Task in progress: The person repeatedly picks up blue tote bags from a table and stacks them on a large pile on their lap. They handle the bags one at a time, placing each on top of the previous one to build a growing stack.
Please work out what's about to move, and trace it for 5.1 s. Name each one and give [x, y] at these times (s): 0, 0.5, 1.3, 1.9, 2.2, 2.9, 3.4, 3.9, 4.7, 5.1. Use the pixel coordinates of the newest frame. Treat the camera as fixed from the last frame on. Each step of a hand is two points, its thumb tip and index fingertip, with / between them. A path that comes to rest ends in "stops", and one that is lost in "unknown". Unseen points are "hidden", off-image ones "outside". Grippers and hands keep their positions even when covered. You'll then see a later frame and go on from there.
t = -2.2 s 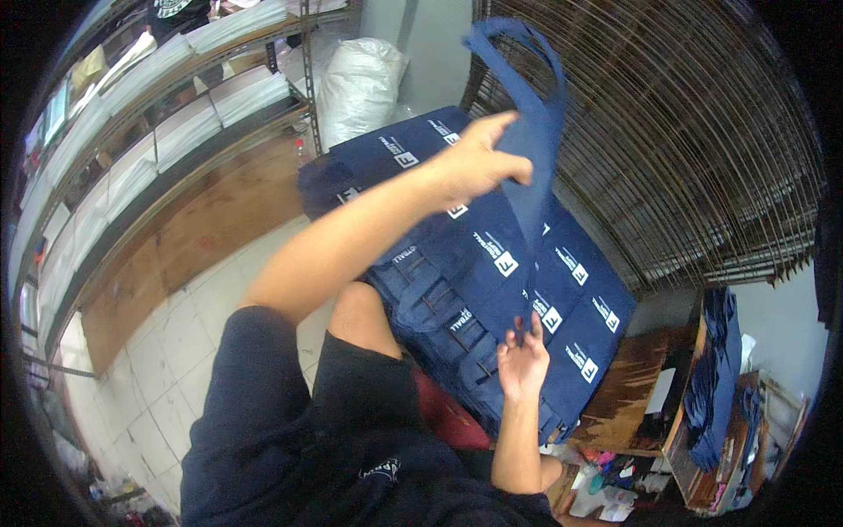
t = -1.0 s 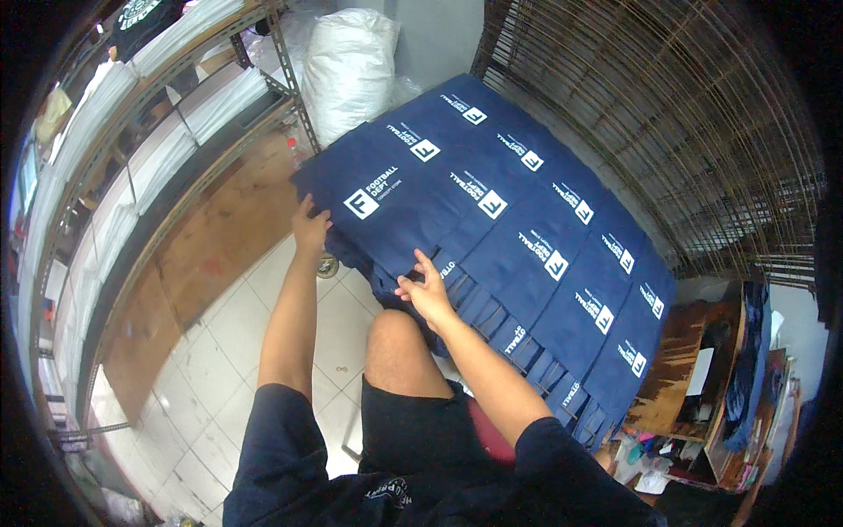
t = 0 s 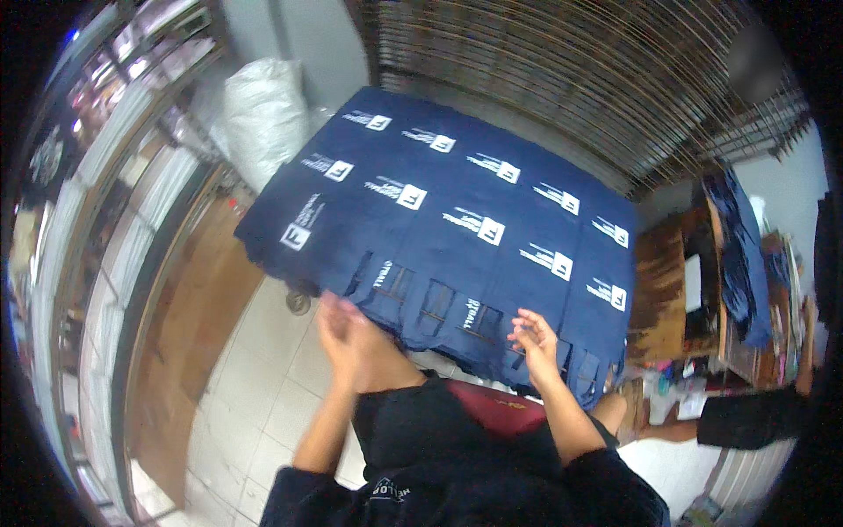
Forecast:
navy printed tote bag: hidden hidden [774, 283] [760, 294] hidden [703, 340] [632, 266] [389, 261] stops
left hand: [361, 318]/[332, 298] [492, 419]/[491, 396] [488, 412]/[484, 395] [540, 418]/[540, 403] [646, 398]/[638, 424] [650, 281]/[647, 280] [562, 218]/[584, 218] [338, 271]/[327, 266] [348, 290]/[325, 283] [346, 286]/[323, 280]
right hand: [516, 328]/[519, 312] [686, 317]/[694, 304] [777, 309]/[759, 299] [774, 341]/[773, 344] unknown

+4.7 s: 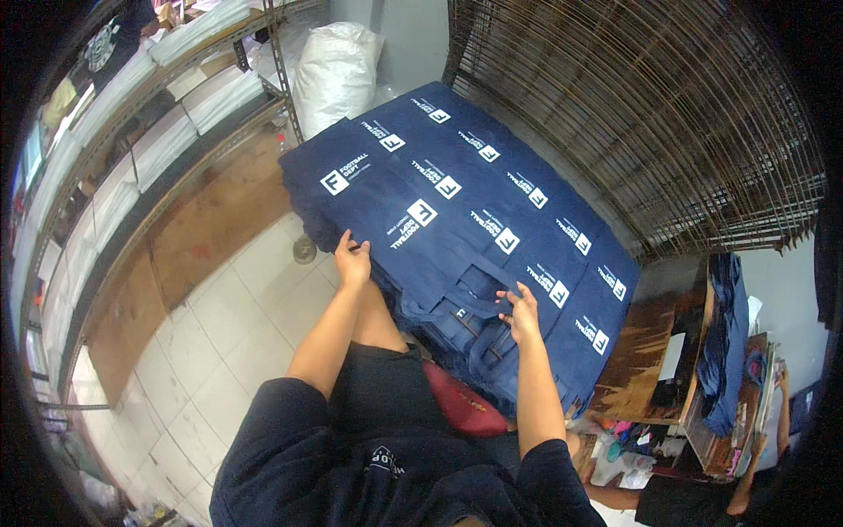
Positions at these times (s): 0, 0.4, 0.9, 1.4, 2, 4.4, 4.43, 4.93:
navy printed tote bag: hidden hidden hidden hidden hidden [548, 267] [538, 263] [480, 292]
left hand: [366, 244]/[347, 230] [365, 240]/[347, 227] [359, 239]/[340, 225] [439, 339]/[431, 309] [451, 402]/[455, 384] [500, 221]/[517, 223] [482, 224]/[499, 226] [423, 278]/[414, 273]
right hand: [509, 292]/[514, 281] [508, 295]/[510, 283] [502, 299]/[507, 288] [565, 353]/[577, 346] [733, 410]/[730, 415] [611, 407]/[607, 382] [601, 391]/[602, 377] [554, 372]/[555, 367]

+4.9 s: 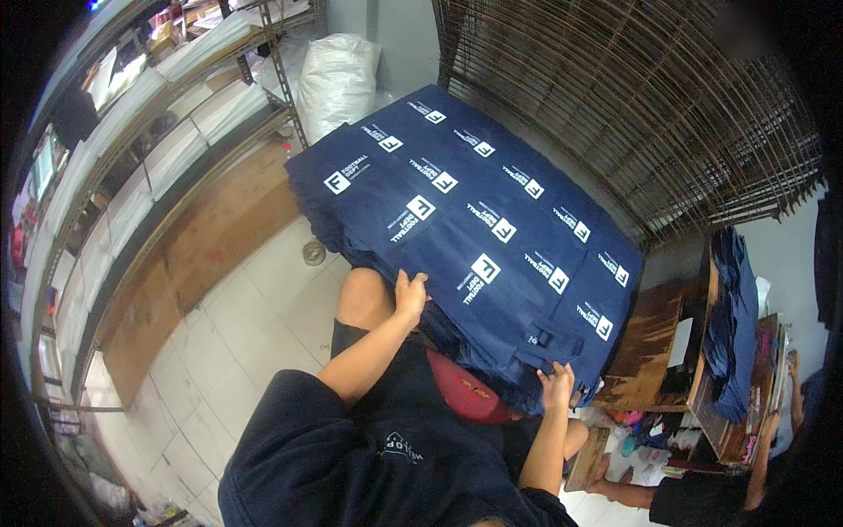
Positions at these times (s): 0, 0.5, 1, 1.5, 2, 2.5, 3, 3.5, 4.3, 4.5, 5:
left hand: [425, 273]/[417, 269] [419, 287]/[391, 267] [414, 289]/[380, 262] [408, 289]/[375, 263] [406, 287]/[374, 261] [437, 322]/[419, 290] [455, 414]/[450, 397] [458, 416]/[449, 402] [463, 425]/[451, 416] [462, 419]/[444, 412] [458, 400]/[445, 391]
right hand: [558, 363]/[559, 358] [559, 355]/[560, 347] [558, 354]/[559, 342] [565, 348]/[561, 345] [547, 356]/[561, 353] [550, 374]/[560, 371] [459, 401]/[463, 411] [461, 395]/[461, 404] [459, 393]/[458, 397] [460, 390]/[457, 396] [457, 393]/[454, 391]

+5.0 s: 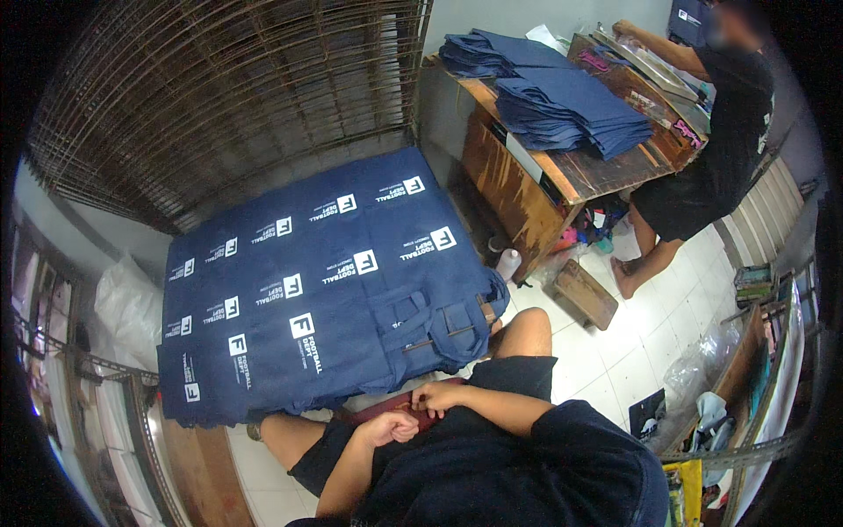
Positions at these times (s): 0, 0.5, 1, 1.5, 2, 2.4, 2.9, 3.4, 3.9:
navy printed tote bag: hidden hidden hidden hidden hidden [587, 92] [476, 92] [408, 300] [400, 312]
left hand: [413, 423]/[397, 429] [406, 431]/[391, 432] [395, 409]/[390, 419] [397, 409]/[419, 408] [357, 432]/[382, 424] [366, 422]/[385, 417] [429, 361]/[427, 345] [397, 395]/[395, 360] [364, 370]/[361, 367]
right hand: [418, 409]/[417, 408] [415, 409]/[415, 408] [425, 404]/[443, 392] [450, 376]/[431, 378] [643, 109]/[634, 110] [615, 114]/[616, 113] [621, 169]/[561, 109] [557, 215]/[485, 193] [461, 246]/[444, 238]

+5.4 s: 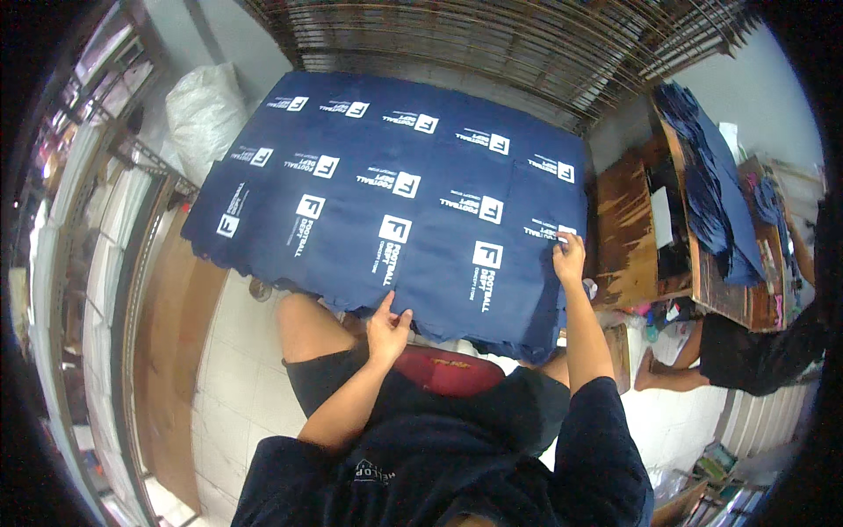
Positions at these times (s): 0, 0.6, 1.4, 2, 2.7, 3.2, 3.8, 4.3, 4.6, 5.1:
metal wire drying rack shelf: hidden hidden hidden outside [442, 150] [386, 189] [392, 186] stops
navy printed tote bag: hidden hidden hidden hidden hidden hidden hidden hidden [750, 204] [707, 185]
left hand: [409, 313]/[391, 293] [404, 313]/[387, 294] [408, 328]/[374, 300] [430, 358]/[418, 335] [439, 357]/[430, 340] [439, 356]/[430, 340] [434, 364]/[425, 347] [422, 361]/[416, 347] [424, 365]/[416, 349] [442, 382]/[434, 367]
right hand: [556, 247]/[558, 235] [555, 255]/[557, 243] [580, 222]/[588, 210] outside [569, 270]/[580, 272] [509, 319]/[515, 311] [605, 302]/[618, 289] [756, 262]/[755, 267] [766, 241]/[746, 237] [735, 224]/[734, 220]

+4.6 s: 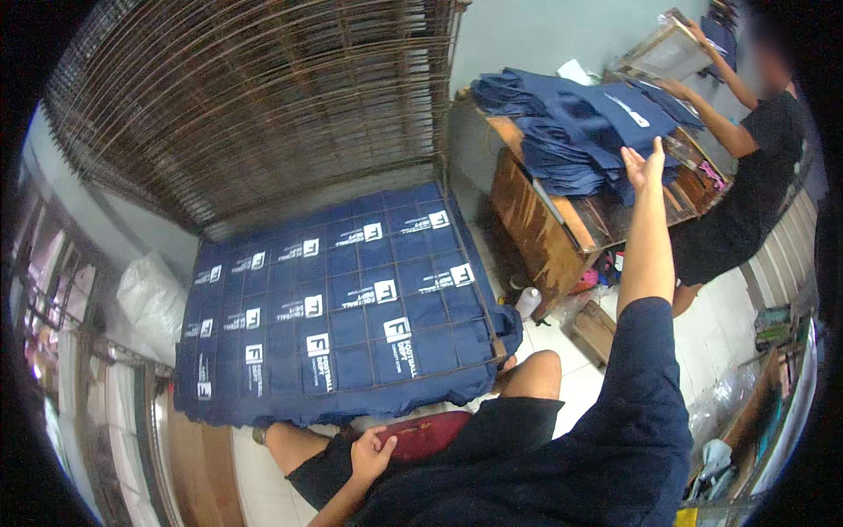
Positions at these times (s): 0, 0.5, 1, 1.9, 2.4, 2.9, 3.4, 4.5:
navy printed tote bag: [622, 119] [582, 135] [594, 147] [329, 372] [230, 330] [195, 409] [138, 338] [216, 268]
left hand: [395, 439]/[384, 430] [416, 446]/[404, 437] [500, 418]/[494, 386] [271, 381]/[263, 346] [182, 363]/[172, 330] [238, 396]/[231, 388] [390, 406]/[381, 373] [345, 404]/[350, 370]
right hand: [656, 135]/[641, 149] [628, 145]/[626, 143] [661, 212]/[663, 200] [448, 362]/[432, 338] [345, 323]/[345, 282] [189, 378]/[180, 358] [147, 315]/[132, 289] [234, 277]/[243, 259]

